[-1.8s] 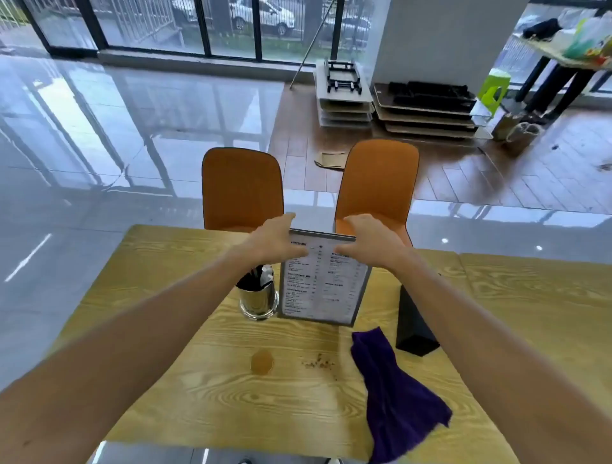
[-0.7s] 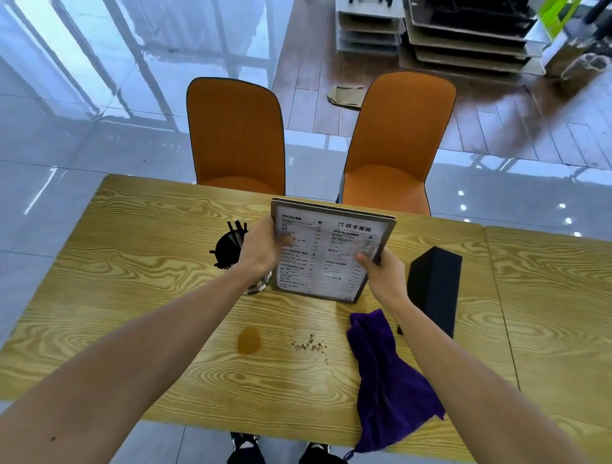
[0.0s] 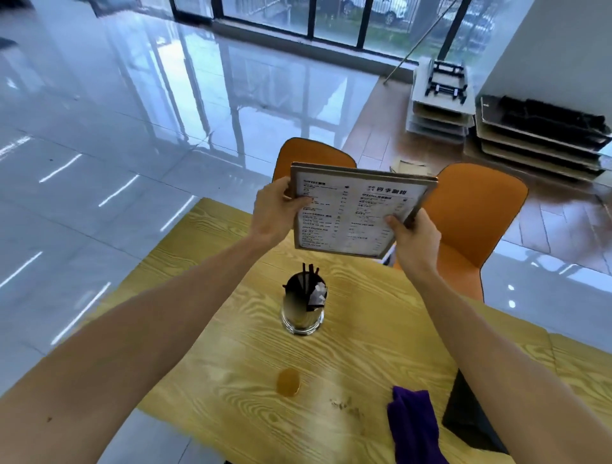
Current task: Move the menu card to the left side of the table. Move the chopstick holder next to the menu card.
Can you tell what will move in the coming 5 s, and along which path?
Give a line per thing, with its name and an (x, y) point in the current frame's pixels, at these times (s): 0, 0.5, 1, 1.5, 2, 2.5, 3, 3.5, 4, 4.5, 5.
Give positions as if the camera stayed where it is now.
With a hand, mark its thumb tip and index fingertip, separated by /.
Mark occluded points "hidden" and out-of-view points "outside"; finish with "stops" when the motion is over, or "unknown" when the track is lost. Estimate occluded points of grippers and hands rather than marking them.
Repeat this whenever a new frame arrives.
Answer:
framed menu card: (354, 211) (226, 224) (195, 209) (185, 203) stops
metal chopstick holder: (304, 302) (304, 302) (304, 302) (304, 302) (304, 302) (304, 303) (258, 292) (173, 284) (149, 272) stops
left hand: (306, 198)/(305, 191) (183, 215)/(182, 212) (153, 204)/(150, 202) (145, 200)/(139, 204) (232, 244)/(224, 238) (283, 282)/(288, 277) (235, 281)/(237, 273) (136, 276)/(139, 273) (106, 268)/(108, 267) (132, 278)/(142, 287) (244, 291)/(240, 289)
right hand: (391, 219)/(396, 216) (254, 216)/(258, 215) (218, 195)/(221, 192) (208, 191)/(214, 183) (285, 216)/(289, 207) (320, 315)/(320, 281) (258, 306)/(263, 276) (161, 295)/(171, 265) (144, 275)/(145, 260) (178, 279)/(186, 261) (271, 300)/(281, 283)

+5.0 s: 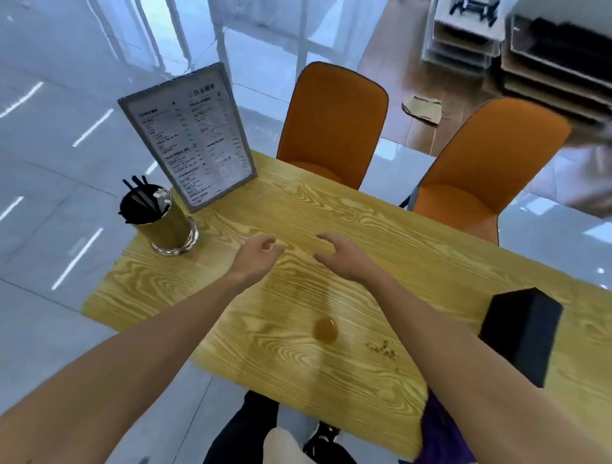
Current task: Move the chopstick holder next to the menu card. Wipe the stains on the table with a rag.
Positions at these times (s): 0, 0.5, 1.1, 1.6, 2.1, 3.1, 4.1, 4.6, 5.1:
purple rag: (440, 437) (440, 437) (464, 404) (478, 437) (383, 393) (312, 344) (318, 264) (307, 326) (306, 307)
left hand: (284, 244)/(275, 241) (411, 319)/(397, 296) (432, 407)/(447, 380) (449, 412)/(456, 391) (363, 370)/(360, 370) (293, 356)/(281, 327) (303, 282)/(311, 255) (291, 348)/(300, 316) (293, 328)/(294, 296)
right hand: (313, 253)/(319, 233) (431, 325)/(441, 305) (432, 428)/(451, 415) (478, 398)/(482, 404) (410, 378)/(410, 374) (319, 376)/(332, 347) (317, 291)/(322, 271) (311, 365)/(314, 336) (306, 334)/(317, 311)

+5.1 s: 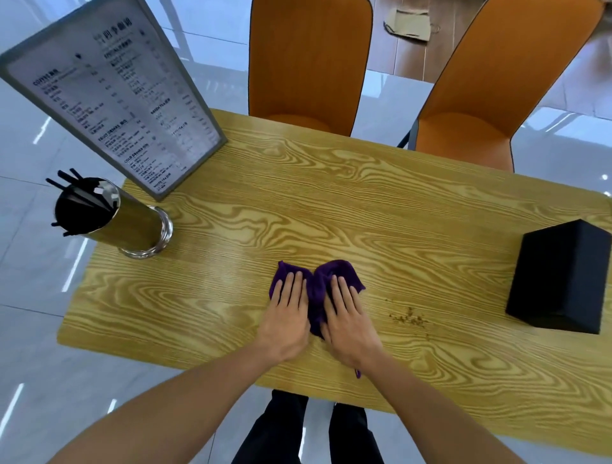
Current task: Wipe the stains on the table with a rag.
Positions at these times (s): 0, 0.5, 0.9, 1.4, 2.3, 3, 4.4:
purple rag: (318, 289) (328, 218) (323, 254) (320, 337) (364, 254) (422, 317) (417, 307)
left hand: (306, 315)/(301, 279) (316, 236)/(317, 204) (313, 279)/(309, 243) (308, 388)/(302, 342) (354, 265)/(351, 246) (415, 339)/(412, 315) (402, 324)/(400, 302)
right hand: (323, 318)/(330, 289) (331, 240)/(338, 213) (326, 282)/(331, 251) (332, 375)/(327, 339) (376, 273)/(371, 247) (439, 341)/(428, 316) (438, 323)/(429, 301)

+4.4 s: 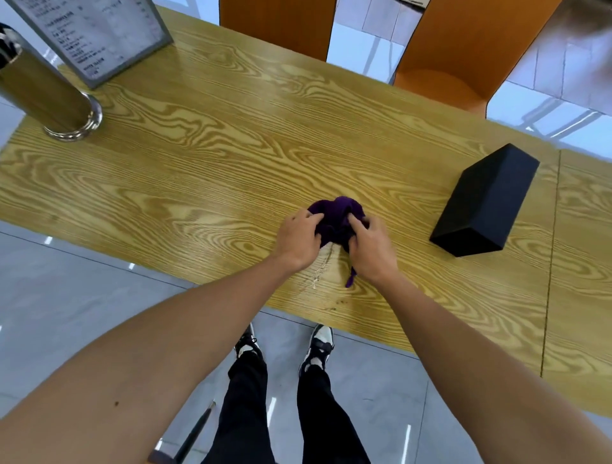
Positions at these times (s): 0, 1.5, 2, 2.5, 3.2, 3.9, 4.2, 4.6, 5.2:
purple rag: (337, 219) (335, 220) (331, 246) (319, 287) (331, 247) (311, 325) (319, 303) (344, 244) (335, 295)
left hand: (318, 232)/(321, 213) (317, 224)/(324, 201) (314, 258)/(319, 231) (288, 320)/(308, 282) (309, 262)/(325, 241) (287, 337)/(312, 314) (298, 312)/(314, 296) (317, 255)/(333, 233) (309, 305)/(331, 285)
right hand: (355, 236)/(351, 216) (351, 229)/(353, 207) (338, 260)/(345, 238) (334, 329)/(334, 286) (334, 280)/(337, 237) (322, 356)/(317, 318) (335, 320)/(327, 295) (361, 262)/(358, 234) (343, 330)/(346, 297)

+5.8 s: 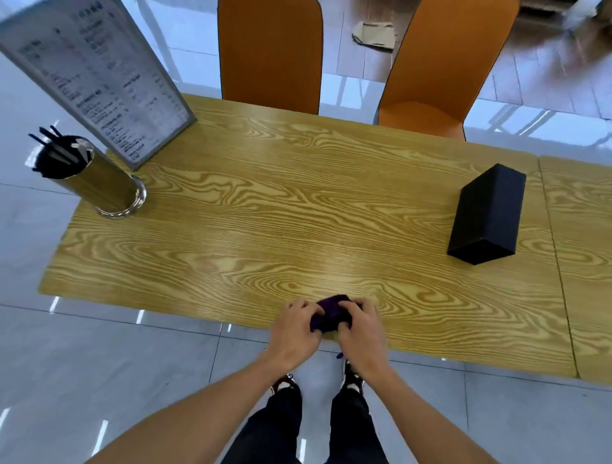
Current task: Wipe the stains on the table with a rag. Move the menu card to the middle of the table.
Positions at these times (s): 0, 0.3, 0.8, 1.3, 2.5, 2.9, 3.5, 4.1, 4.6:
purple rag: (331, 313) (322, 240) (346, 248) (390, 309) (441, 287) (436, 291) (433, 310) stops
left hand: (317, 328)/(323, 310) (295, 252)/(309, 233) (321, 257)/(334, 239) (375, 315)/(391, 299) (433, 304)/(449, 279) (442, 294)/(445, 271) (343, 213)/(323, 194) (140, 100)/(103, 87) (94, 76)/(45, 113)
right hand: (347, 324)/(343, 304) (339, 248)/(331, 229) (367, 260)/(356, 239) (412, 331)/(407, 305) (465, 319)/(462, 289) (455, 307)/(458, 289) (363, 204)/(360, 183) (188, 100)/(189, 65) (128, 61)/(154, 38)

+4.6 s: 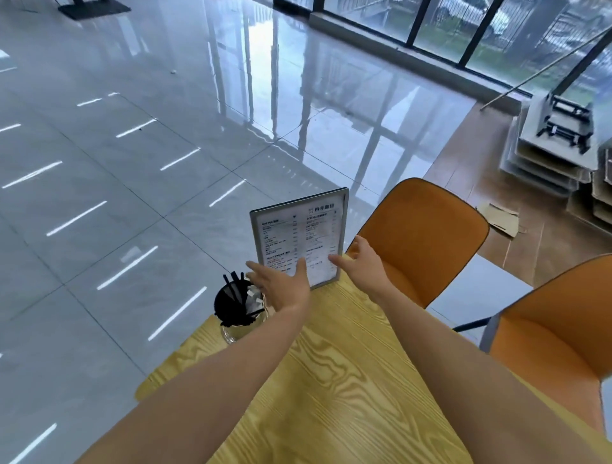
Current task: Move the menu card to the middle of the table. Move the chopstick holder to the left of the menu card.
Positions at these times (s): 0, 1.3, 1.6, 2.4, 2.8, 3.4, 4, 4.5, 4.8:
framed menu card: (302, 242) (350, 287) (414, 340) outside outside outside outside stops
left hand: (301, 258)/(247, 265) (332, 277)/(319, 269) (406, 334)/(392, 320) outside/(511, 453) outside/(517, 457) outside/(515, 453) (427, 407)/(410, 367) (282, 313)/(240, 262) (255, 327)/(208, 279)
right hand: (331, 254)/(355, 235) (385, 285)/(395, 288) (465, 358)/(472, 359) outside outside outside (423, 436)/(431, 421) (283, 334)/(318, 288) (245, 330)/(276, 283)

